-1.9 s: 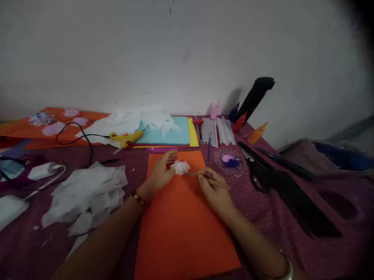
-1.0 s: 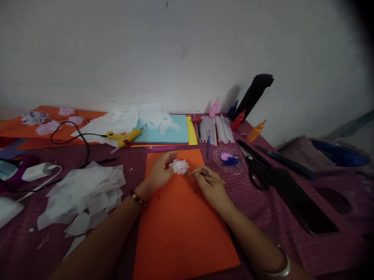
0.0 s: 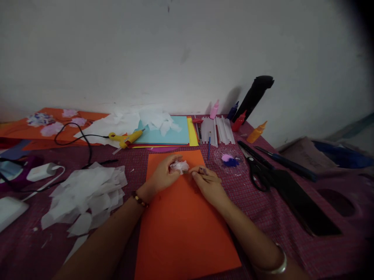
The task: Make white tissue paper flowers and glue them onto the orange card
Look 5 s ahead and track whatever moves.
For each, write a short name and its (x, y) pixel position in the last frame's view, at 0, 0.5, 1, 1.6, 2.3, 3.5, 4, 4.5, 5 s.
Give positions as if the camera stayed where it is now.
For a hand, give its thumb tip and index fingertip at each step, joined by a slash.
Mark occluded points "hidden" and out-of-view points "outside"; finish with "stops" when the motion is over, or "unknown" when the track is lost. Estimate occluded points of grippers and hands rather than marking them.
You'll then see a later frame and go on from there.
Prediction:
flat wooden stick: (205, 176) (209, 176) (214, 172) (210, 174) (213, 173) (207, 177) (205, 176) (204, 177) (216, 173)
left hand: (177, 172)/(182, 159) (183, 168)/(183, 160) (180, 164)/(184, 175) (152, 144)/(163, 146) (164, 152)/(167, 152) (168, 152)/(171, 155) stops
right hand: (194, 173)/(190, 178) (200, 173)/(196, 175) (205, 168)/(203, 169) (201, 171)/(199, 175) (206, 170)/(205, 174) (199, 174)/(196, 178) (197, 174)/(195, 177) (194, 174)/(192, 178) (207, 171)/(206, 175)

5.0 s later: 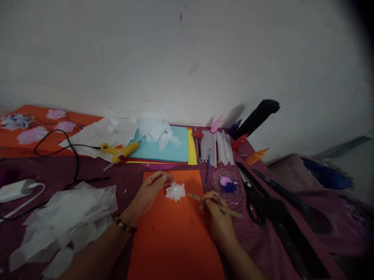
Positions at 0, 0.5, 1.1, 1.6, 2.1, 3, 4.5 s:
flat wooden stick: (214, 205) (202, 203) (209, 199) (208, 200) (201, 199) (210, 198) (209, 203)
left hand: (167, 176)/(170, 179) (159, 173)/(163, 173) (179, 198)/(180, 201) (177, 196)/(178, 199) (177, 196)/(179, 199) (167, 179)/(169, 173) (171, 191)/(179, 180)
right hand: (206, 201)/(204, 206) (197, 203)/(192, 196) (202, 197)/(200, 197) (201, 197)/(198, 199) (197, 198)/(192, 200) (204, 195)/(202, 198) (204, 202)/(203, 203)

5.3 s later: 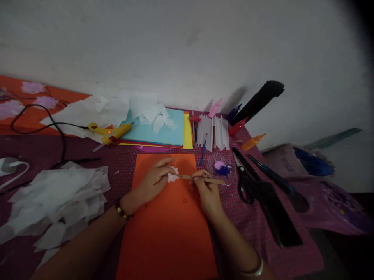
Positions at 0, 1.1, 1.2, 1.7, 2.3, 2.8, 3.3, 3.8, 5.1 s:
flat wooden stick: (201, 179) (199, 179) (200, 179) (204, 177) (202, 179) (204, 180) (194, 181) (190, 187) (202, 179)
left hand: (167, 174)/(176, 177) (166, 177)/(175, 178) (166, 177)/(176, 179) (168, 178)/(173, 183) (168, 171)/(170, 162) (158, 160)/(166, 150) (147, 151)/(161, 145) (174, 173)/(172, 155) (149, 148)/(156, 144)
right hand: (195, 177)/(193, 179) (193, 180)/(191, 182) (194, 180)/(192, 181) (198, 175)/(197, 177) (194, 177)/(193, 180) (197, 177)/(195, 181) (191, 181)/(187, 176) (189, 187)/(182, 178) (199, 180)/(193, 175)

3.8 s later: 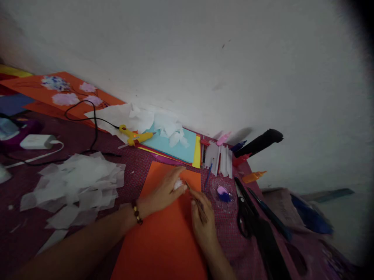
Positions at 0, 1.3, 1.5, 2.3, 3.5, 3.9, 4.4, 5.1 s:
flat wooden stick: (196, 202) (208, 197) (203, 200) (205, 196) (205, 205) (213, 195) (209, 198) (206, 198)
white tissue paper piece: hidden (89, 244) (89, 244) (89, 244) (89, 244) (89, 244) (89, 244) (88, 252)
left hand: (185, 185)/(185, 168) (173, 157)/(177, 155) (176, 199)/(182, 186) (175, 203)/(176, 207) (174, 177)/(174, 180) (166, 170)/(165, 173) (93, 201)/(95, 203) (80, 247)/(81, 251)
right hand: (195, 202)/(190, 192) (206, 198)/(201, 192) (202, 199)/(196, 193) (205, 195)/(200, 191) (202, 205)/(198, 203) (215, 194)/(211, 192) (212, 196)/(208, 194) (209, 198)/(205, 194)

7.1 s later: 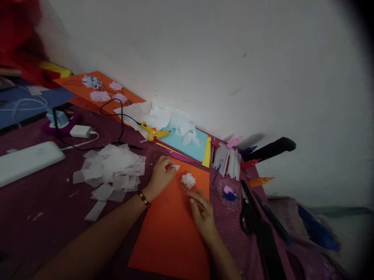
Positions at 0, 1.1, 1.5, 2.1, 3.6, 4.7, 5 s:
flat wooden stick: (196, 200) (202, 193) (207, 194) (196, 204) (200, 212) (206, 209) (208, 208)
white tissue paper piece: (175, 167) (180, 184) (184, 183) hidden hidden hidden hidden
white tissue paper piece: (95, 211) (95, 211) (95, 211) (95, 211) (95, 211) (99, 210) (160, 222)
left hand: (173, 168)/(173, 168) (177, 181)/(181, 184) (180, 181)/(184, 181) (180, 181)/(184, 181) (186, 174)/(181, 176) (97, 223)/(91, 228) (158, 238)/(155, 232)
right hand: (192, 200)/(186, 196) (202, 194)/(198, 190) (207, 197)/(202, 193) (193, 203)/(187, 198) (195, 208)/(189, 209) unknown

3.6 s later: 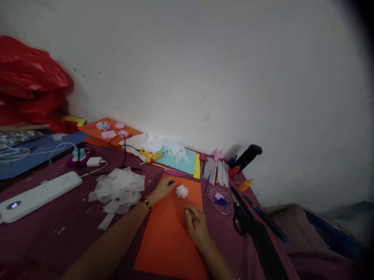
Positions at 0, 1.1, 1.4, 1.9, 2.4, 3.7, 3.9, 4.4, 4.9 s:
flat wooden stick: (192, 213) (196, 208) (197, 206) (196, 206) (196, 205) (189, 210) (204, 200) (201, 195) (202, 192)
white tissue paper piece: (106, 222) (110, 220) (158, 218) (184, 208) (183, 207) (182, 218) (175, 203) (168, 190) (169, 195)
left hand: (178, 184)/(175, 186) (110, 228)/(105, 233) (157, 225)/(155, 226) (182, 207)/(178, 210) (180, 204)/(181, 204) (182, 213)/(178, 214) (176, 199)/(171, 202) (170, 188)/(166, 191) (171, 192)/(167, 192)

